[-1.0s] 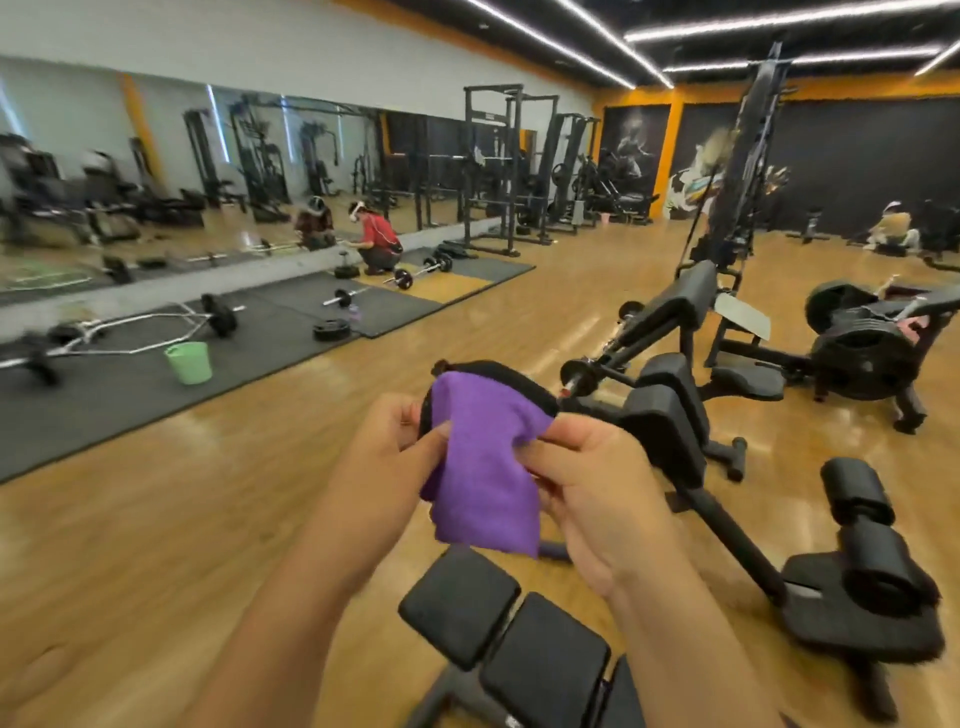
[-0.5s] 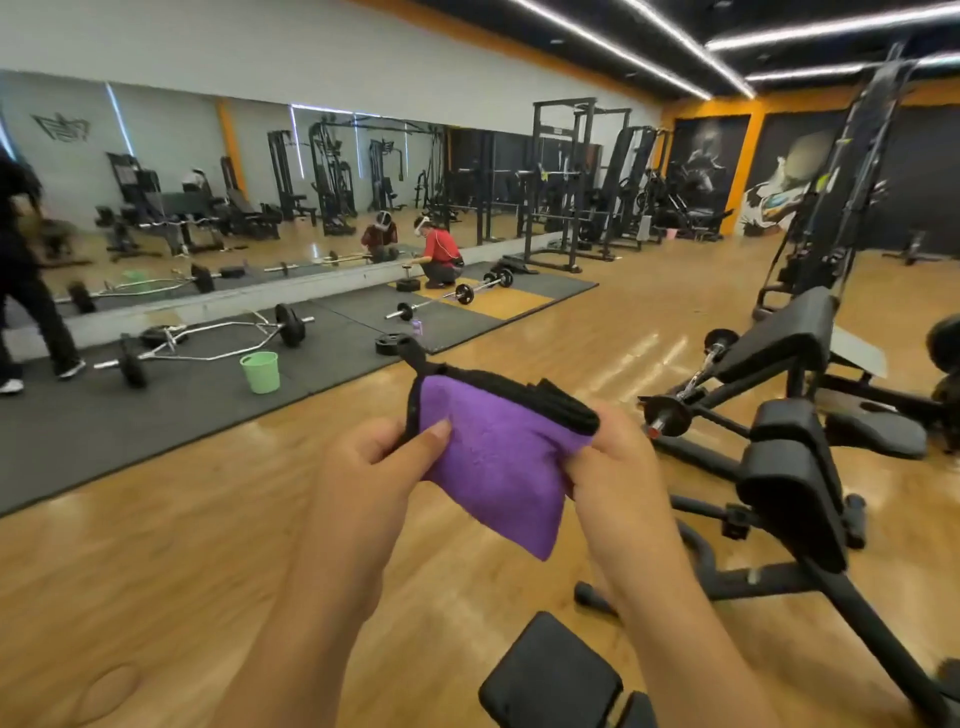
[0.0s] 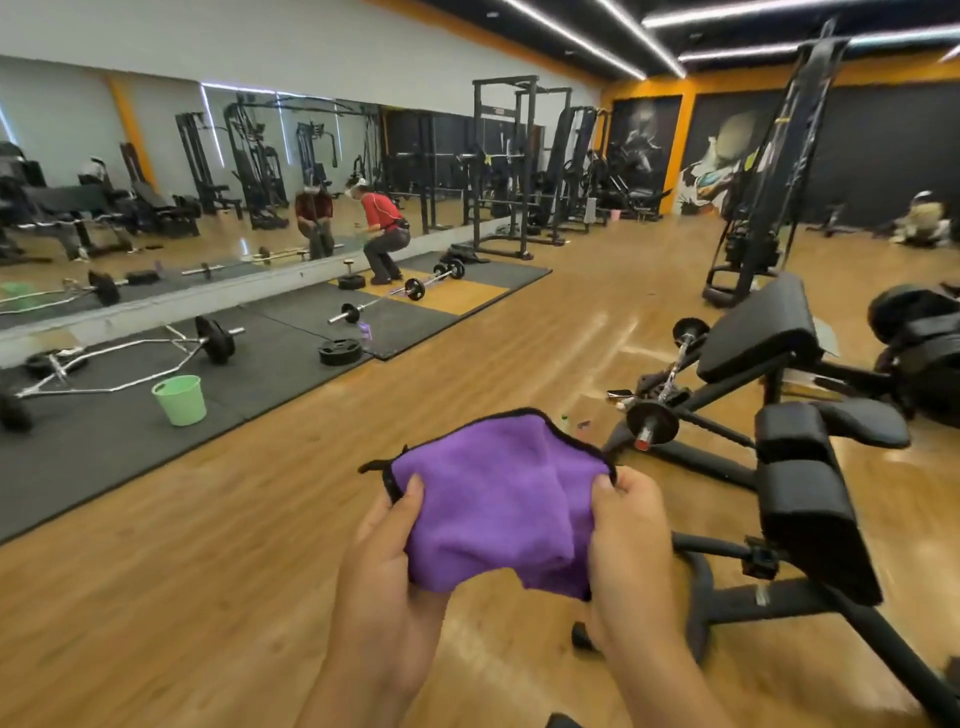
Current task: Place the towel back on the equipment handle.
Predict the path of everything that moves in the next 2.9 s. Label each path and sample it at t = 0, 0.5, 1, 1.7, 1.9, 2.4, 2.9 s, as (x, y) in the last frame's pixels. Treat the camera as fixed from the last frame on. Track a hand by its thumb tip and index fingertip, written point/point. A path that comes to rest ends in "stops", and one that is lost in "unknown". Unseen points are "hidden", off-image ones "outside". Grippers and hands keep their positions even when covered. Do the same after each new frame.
purple towel with black trim: (499, 503) (477, 368) (602, 386) (691, 489) (698, 507) (700, 536) (694, 554)
left hand: (430, 472)/(463, 452) (428, 328)/(438, 331) (578, 349)/(566, 357) (688, 466)/(677, 455) (694, 485)/(685, 477) (705, 506)/(699, 510) (698, 527)/(689, 528)
right hand: (598, 474)/(585, 477) (551, 345)/(556, 343) (651, 386)/(674, 379) (719, 519)/(720, 517) (723, 544)/(721, 539) (727, 576)/(724, 579) (721, 591)/(716, 596)

